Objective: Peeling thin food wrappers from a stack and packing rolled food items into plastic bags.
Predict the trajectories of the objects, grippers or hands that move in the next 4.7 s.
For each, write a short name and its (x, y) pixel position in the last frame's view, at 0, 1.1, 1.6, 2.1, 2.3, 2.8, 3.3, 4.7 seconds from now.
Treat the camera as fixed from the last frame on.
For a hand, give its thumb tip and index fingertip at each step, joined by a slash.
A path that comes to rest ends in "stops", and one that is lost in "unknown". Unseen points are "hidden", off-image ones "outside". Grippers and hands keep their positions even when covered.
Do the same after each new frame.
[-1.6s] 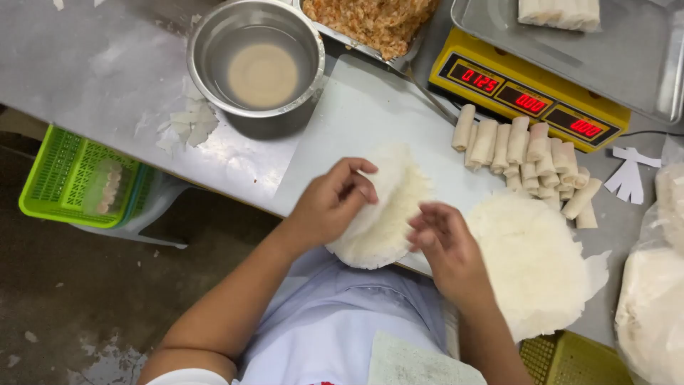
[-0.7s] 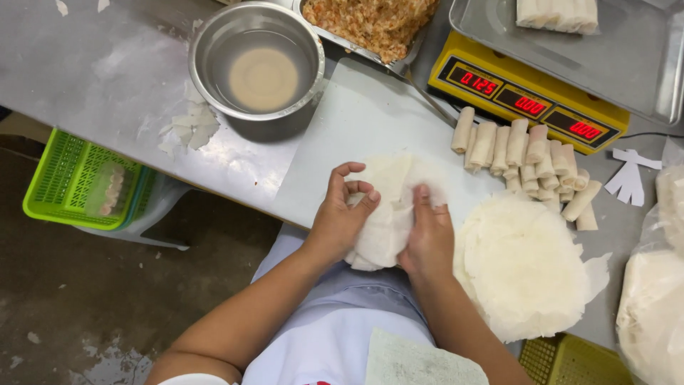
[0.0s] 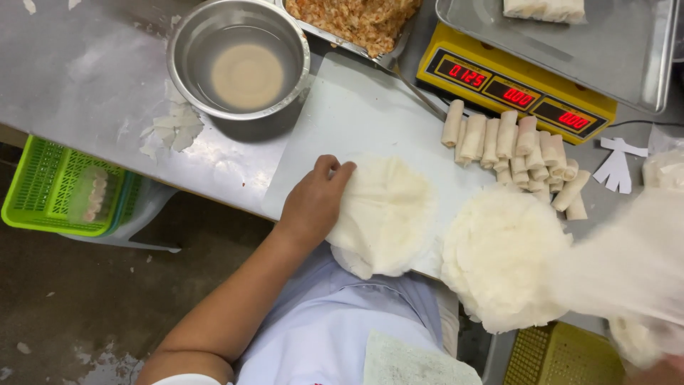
small stack of thin round wrappers: (383, 216) (387, 220) (380, 199) (369, 201) (361, 197) (358, 196) (360, 195) (364, 205)
thin translucent wrapper: (625, 257) (524, 261) hidden hidden hidden hidden hidden hidden
thin translucent wrapper: hidden (428, 218) (522, 237) (557, 255) (509, 259) stops
left hand: (333, 190)/(348, 169) (375, 209)/(371, 199) (324, 174)/(340, 158) (342, 189)/(344, 154) (324, 199)/(321, 159) (309, 200)/(310, 151) (309, 231)/(299, 167) (323, 254)/(305, 187)
right hand: (642, 311)/(676, 256) (508, 214)/(446, 188) (606, 252)/(602, 245) (567, 256)/(544, 237) (442, 281)/(463, 248) (418, 239)/(412, 226) (326, 263)/(331, 219) (352, 265)/(350, 246)

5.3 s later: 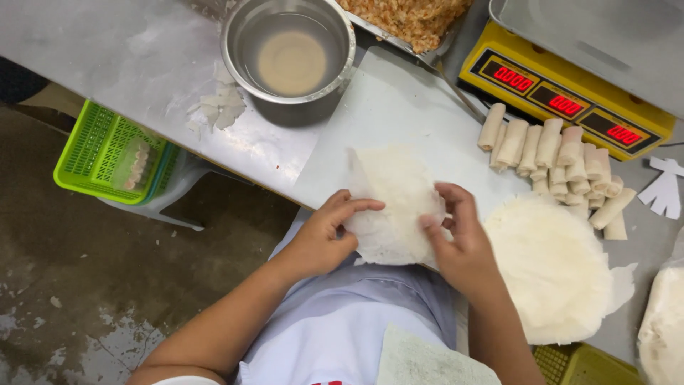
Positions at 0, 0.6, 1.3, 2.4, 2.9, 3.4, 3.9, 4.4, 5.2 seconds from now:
small stack of thin round wrappers: (393, 205) (393, 230) (346, 171) (579, 278) hidden hidden hidden hidden hidden
thin wrapper with small holes: (401, 209) (420, 233) (645, 303) hidden hidden hidden hidden hidden hidden
large pile of round wrappers: (543, 269) (543, 269) (543, 269) (543, 269) (532, 277) (534, 262) (519, 273) stops
left hand: (347, 238)/(379, 208) (362, 199)/(379, 187) (352, 168)/(347, 124) (520, 305)/(552, 312) (453, 311)/(519, 279) (500, 290)/(528, 256) (458, 287)/(506, 264) (457, 286)/(512, 264) (468, 285)/(514, 264)
right hand: (426, 219)/(442, 187) (476, 205)/(464, 207) outside (611, 359)/(605, 344) (563, 299)/(607, 281) (591, 294)/(611, 276) (599, 296)/(610, 278) (600, 296)/(610, 278) (592, 269)/(602, 264)

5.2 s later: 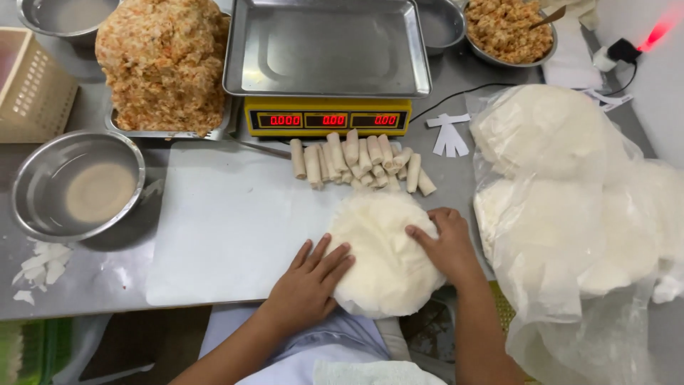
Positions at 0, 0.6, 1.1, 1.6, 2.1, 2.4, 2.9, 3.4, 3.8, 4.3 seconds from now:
large pile of round wrappers: (383, 252) (435, 241) (440, 240) (449, 241) (442, 235) stops
small clear plastic bag: hidden hidden hidden hidden hidden outside (19, 64) (284, 260) (289, 245) (283, 249)
left hand: (334, 292)/(351, 257) (365, 296)/(374, 257) (384, 279)/(383, 256) (395, 301)/(405, 259) (79, 140)/(82, 114) (29, 113)/outside (28, 99)/(29, 109) (247, 276)/(248, 274) (251, 275)/(251, 277) (235, 254)/(227, 256)
right hand: (409, 227)/(425, 216) (463, 222)/(474, 220) (479, 241)/(496, 228) (516, 251)/(517, 233) (296, 270)/(294, 257) (298, 266)/(297, 255) (290, 266)/(290, 260) (294, 240)/(303, 264) (327, 225)/(320, 222) (330, 229)/(330, 231)

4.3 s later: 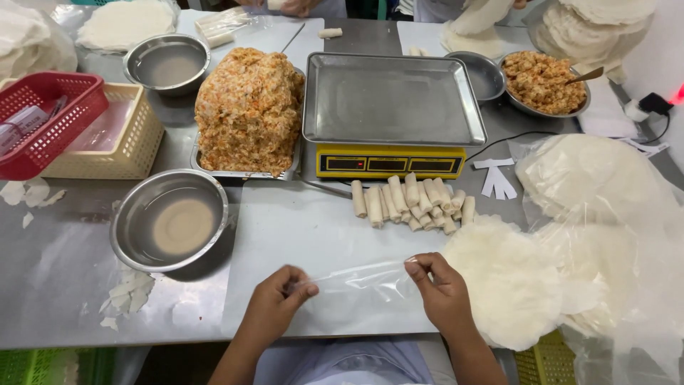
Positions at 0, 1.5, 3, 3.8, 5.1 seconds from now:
small clear plastic bag: (358, 284) (349, 232) (358, 113) stops
bunch of spring rolls: (383, 200) (381, 194) (344, 118) (350, 110) (350, 110)
few spring rolls: hidden hidden hidden (432, 189) (368, 115)
left hand: (315, 287)/(306, 289) (275, 220)/(287, 229) (281, 282)/(288, 276) (288, 284)/(296, 282) (284, 282)/(290, 281)
right hand: (411, 266)/(409, 269) (348, 203)/(360, 193) (330, 112)/(338, 129) (390, 212)/(395, 193) (400, 182)/(419, 187)

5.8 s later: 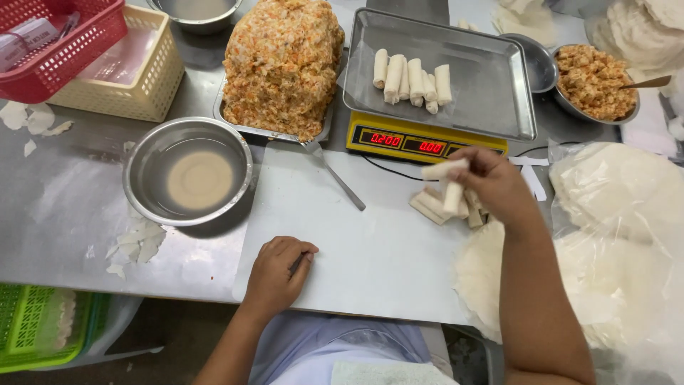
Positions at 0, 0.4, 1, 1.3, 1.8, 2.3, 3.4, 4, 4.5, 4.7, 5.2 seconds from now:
small clear plastic bag: (411, 86) (411, 86) (411, 86) (411, 86) (411, 86) (411, 86) (404, 87) (435, 241) (448, 240) (462, 241) (473, 249)
bunch of spring rolls: (409, 80) (409, 80) (409, 80) (409, 80) (409, 80) (409, 80) (427, 100) (425, 249) (428, 255) (434, 252) (434, 255)
small handful of spring rolls: (449, 180) (467, 91) (450, 65) (434, 69) (433, 75) (433, 75) hidden hidden hidden hidden hidden
left hand: (308, 254)/(315, 254) (304, 256)/(314, 254) (305, 257)/(314, 254) (305, 256)/(314, 253) (304, 255)/(312, 252) (309, 256)/(315, 254) (433, 65)/(401, 51) (421, 270)/(406, 223) (430, 275)/(417, 233) (433, 284)/(426, 243) (451, 276)/(438, 226)
right hand: (450, 182)/(450, 161) (481, 77)/(492, 68) (451, 75)/(463, 73) (428, 87)/(432, 80) (456, 70)/(456, 74) (428, 218)/(429, 196) (461, 63)/(453, 71) (410, 268)/(416, 241) (430, 262)/(434, 243) (440, 262)/(463, 249) (464, 253)/(467, 242)

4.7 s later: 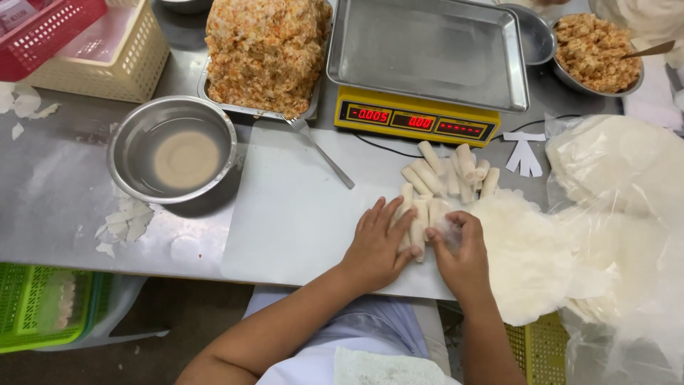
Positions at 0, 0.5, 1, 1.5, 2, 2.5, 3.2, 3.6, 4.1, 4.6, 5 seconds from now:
small clear plastic bag: (449, 209) (461, 216) (488, 219) (541, 213) (486, 290) (415, 319) (277, 230) stops
bunch of spring rolls: (421, 219) (420, 223) (410, 227) (419, 236) (418, 232) (417, 226) stops
pair of spring rolls: hidden (389, 255) (389, 255) (389, 255) (389, 255) (389, 255) (376, 251) (366, 253) (360, 256) (363, 259) (369, 259)
left hand: (419, 250)/(414, 211) (437, 243)/(426, 195) (437, 177)/(422, 178) (464, 236)/(452, 217) (452, 295)/(491, 235) (379, 302)/(363, 306) (371, 268)/(372, 240) (357, 245)/(358, 245) (359, 240)/(357, 229) (378, 275)/(366, 236) (384, 275)/(369, 239)
right hand: (428, 230)/(451, 217) (452, 221)/(455, 211) (510, 226)/(496, 218) (581, 222)/(570, 218) (488, 278)/(486, 266) (450, 289)/(454, 316) (385, 268)/(394, 263) (386, 274)/(380, 266) (382, 277)/(372, 264) (387, 268)/(392, 263) (388, 265)/(388, 254)

